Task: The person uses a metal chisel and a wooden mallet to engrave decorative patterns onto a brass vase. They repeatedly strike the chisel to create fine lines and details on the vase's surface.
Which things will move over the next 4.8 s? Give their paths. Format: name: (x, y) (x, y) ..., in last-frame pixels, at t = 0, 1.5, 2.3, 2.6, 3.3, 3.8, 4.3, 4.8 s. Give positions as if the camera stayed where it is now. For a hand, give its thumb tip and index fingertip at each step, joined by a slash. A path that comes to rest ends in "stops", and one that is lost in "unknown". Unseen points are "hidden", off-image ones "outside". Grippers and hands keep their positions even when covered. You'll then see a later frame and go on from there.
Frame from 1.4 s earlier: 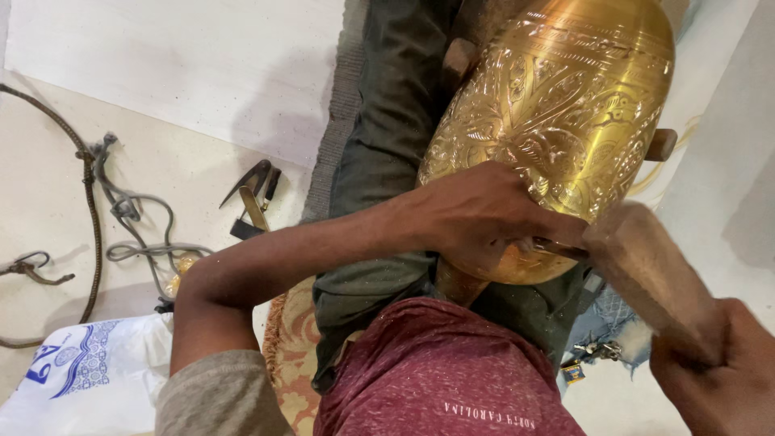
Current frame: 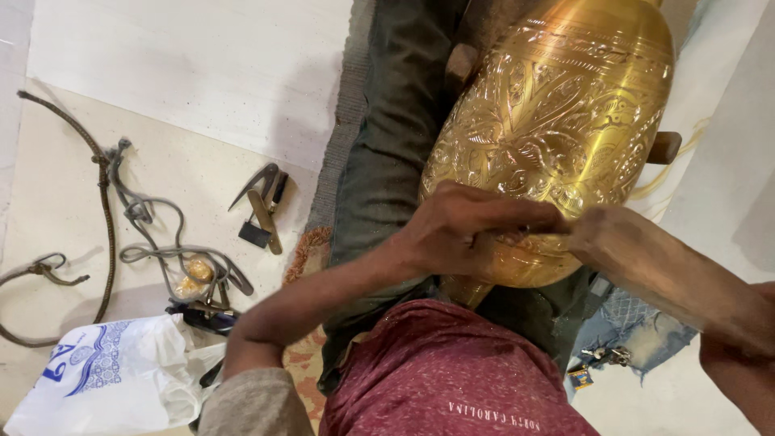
wooden mallet stick: (672, 279) (677, 246) (639, 208) (727, 142) (676, 131) (574, 180) (560, 186) (515, 167)
metal chisel: (533, 229) (536, 233) (534, 225) (539, 218) (524, 215) (503, 220) (485, 220) (481, 225)
left hand: (523, 233)/(560, 209) (498, 238)/(554, 205) (487, 226)/(533, 204) (484, 227)/(529, 209) (478, 227)/(515, 198) (473, 237)/(505, 201) (467, 232)/(489, 205) (462, 236)/(487, 209)
right hand: (678, 309)/(693, 313) (691, 288)/(696, 275) (683, 276)/(691, 263) (680, 268)/(690, 256) (691, 262)/(690, 229) (678, 252)/(680, 227) (683, 255)/(672, 212) (660, 244)/(644, 194)

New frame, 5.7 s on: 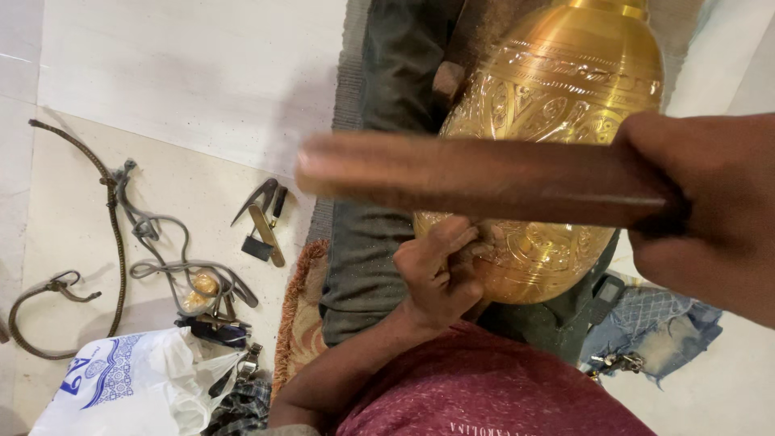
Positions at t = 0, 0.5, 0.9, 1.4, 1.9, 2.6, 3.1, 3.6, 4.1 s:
wooden mallet stick: (490, 179) (468, 143) (451, 176) (735, 86) (665, 229) (495, 195) (395, 222) (478, 238) (501, 207)
metal chisel: (472, 234) (474, 225) (478, 234) (416, 201) (483, 227) (485, 244) (441, 299) (447, 266) (453, 228)
left hand: (463, 255)/(471, 223) (469, 243)/(472, 211) (466, 248)/(472, 220) (442, 218)/(423, 192) (493, 243)/(491, 206) (486, 242)/(495, 221) (459, 263)/(457, 272) (433, 266)/(446, 237) (460, 241)/(451, 207)
right hand: (663, 249)/(637, 209) (634, 238)/(615, 194) (617, 251)/(602, 204) (645, 185)/(652, 185) (562, 293)/(582, 281) (588, 290)/(600, 222) (617, 315)/(619, 261) (625, 325)/(630, 285) (597, 303)/(600, 247)

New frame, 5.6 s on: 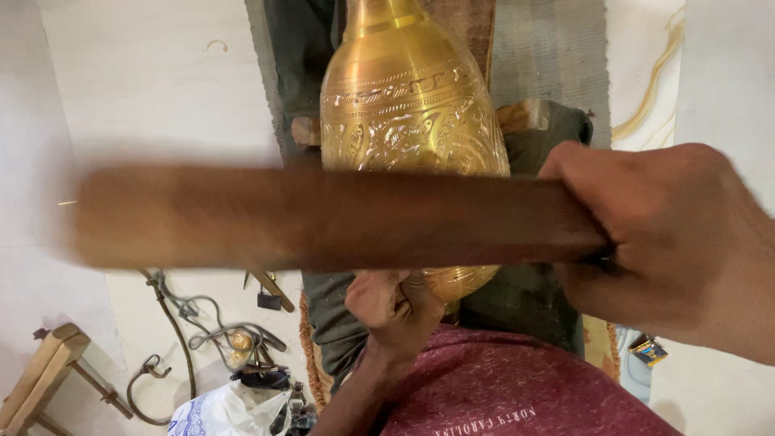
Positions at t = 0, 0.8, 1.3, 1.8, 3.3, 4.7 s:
wooden mallet stick: (345, 220) (444, 242) (383, 241) (362, 235) (438, 146) (462, 158)
left hand: (409, 267)/(415, 261) (402, 265)/(404, 257) (408, 272)/(411, 246) (407, 264)/(404, 242) (410, 263)/(426, 242) (405, 241)/(384, 225)
right hand: (577, 268)/(559, 212) (605, 265)/(587, 212) (563, 258)/(542, 205) (567, 268)/(552, 213) (557, 268)/(550, 223) (541, 252)/(548, 212)

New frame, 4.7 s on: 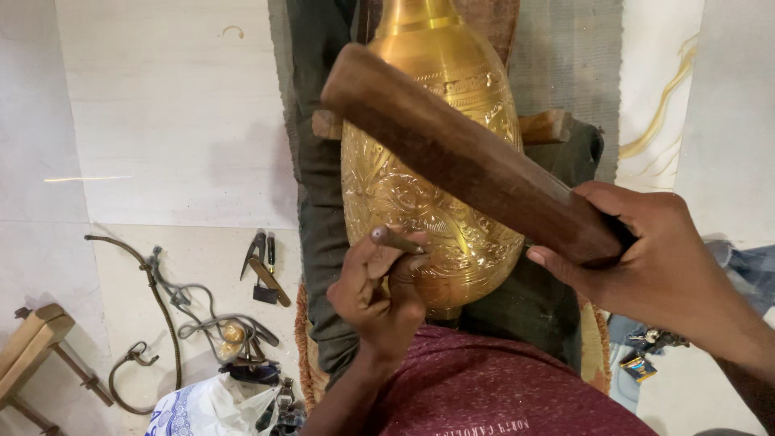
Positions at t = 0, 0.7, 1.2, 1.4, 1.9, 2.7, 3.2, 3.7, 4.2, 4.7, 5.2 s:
wooden mallet stick: (472, 163) (303, 170) (418, 224) (353, 174) (354, 228) (337, 223) (396, 227) (420, 187) (444, 174) (393, 221) (456, 224)
metal chisel: (400, 242) (412, 248) (413, 249) (414, 249) hidden hidden hidden (387, 232) (426, 250) hidden hidden
left hand: (411, 243)/(393, 225) (409, 261)/(411, 251) (410, 256)/(420, 245) (406, 250)/(410, 233) (407, 268)/(415, 262) (405, 270)/(418, 252) (410, 265)/(417, 256) (396, 256)/(379, 220) (413, 244)/(422, 235) (394, 263)/(417, 246) (404, 255)/(427, 243)
right hand: (545, 263)/(554, 224) (567, 241)/(558, 196) (580, 250)/(577, 210) (559, 250)/(554, 206) (561, 251)/(549, 199) (561, 260)/(556, 207) (569, 259)/(551, 200) (559, 270)/(565, 229) (547, 268)/(539, 209) (576, 272)/(557, 223) (614, 288)/(601, 237)

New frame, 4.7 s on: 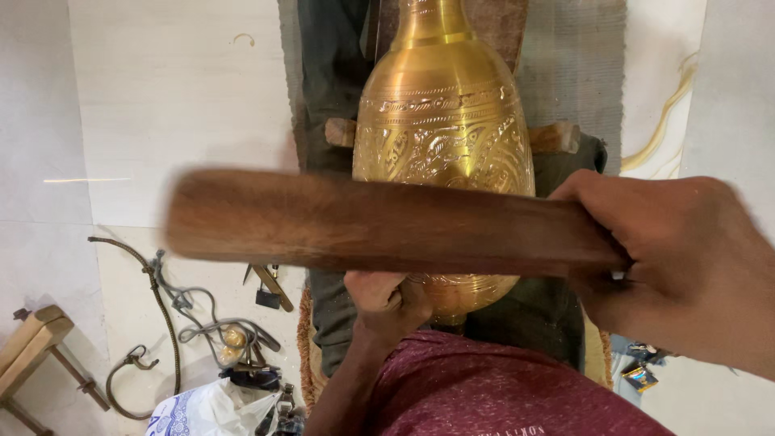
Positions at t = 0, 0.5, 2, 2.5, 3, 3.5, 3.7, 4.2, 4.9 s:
wooden mallet stick: (400, 228) (461, 232) (409, 190) (423, 189) (432, 223) (432, 217) (409, 140) (362, 179) (441, 227)
left hand: (399, 269)/(422, 253) (410, 262)/(432, 250) (398, 254)/(420, 247) (404, 236)/(419, 216) (403, 243)/(424, 243) (408, 247)/(420, 239) (406, 240)/(414, 224) (406, 250)/(421, 242) (404, 247)/(421, 240)
right hand: (581, 280)/(563, 232) (618, 297)/(605, 247) (567, 275)/(569, 224) (579, 262)/(570, 205) (587, 265)/(584, 228) (594, 276)/(602, 231) (558, 257)/(559, 210) (559, 267)/(562, 215) (575, 262)/(577, 219)

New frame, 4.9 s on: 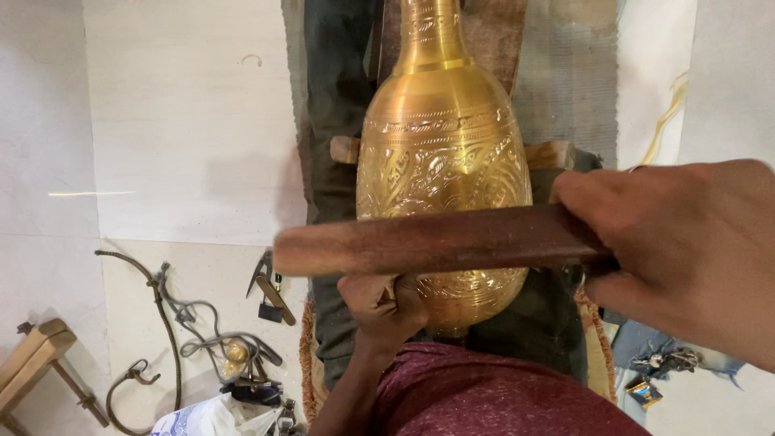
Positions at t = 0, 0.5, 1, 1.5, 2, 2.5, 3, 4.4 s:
wooden mallet stick: (442, 241) (424, 243) (472, 172) (436, 194) (424, 201) (627, 146) (566, 268) (582, 265)
metal chisel: hidden hidden (421, 249) (426, 249) (373, 224) (321, 199) (367, 2) (353, 33)
engraved brass vase: (443, 179) (443, 179) (443, 179) (443, 179) (443, 179) (443, 179) (451, 179) (472, 185)
left hand: (406, 260)/(422, 253) (404, 273)/(428, 262) (410, 245)/(427, 235) (405, 250)/(427, 246) (404, 254)/(429, 253) (345, 211)/(328, 192) (410, 5)/(390, 8) (379, 16)/(373, 46)
right hand: (574, 275)/(575, 233) (568, 288)/(571, 235) (529, 263)/(535, 237) (593, 262)/(576, 220) (561, 288)/(560, 236) (555, 244)/(568, 219) (518, 287)/(506, 268) (522, 283)/(520, 271)

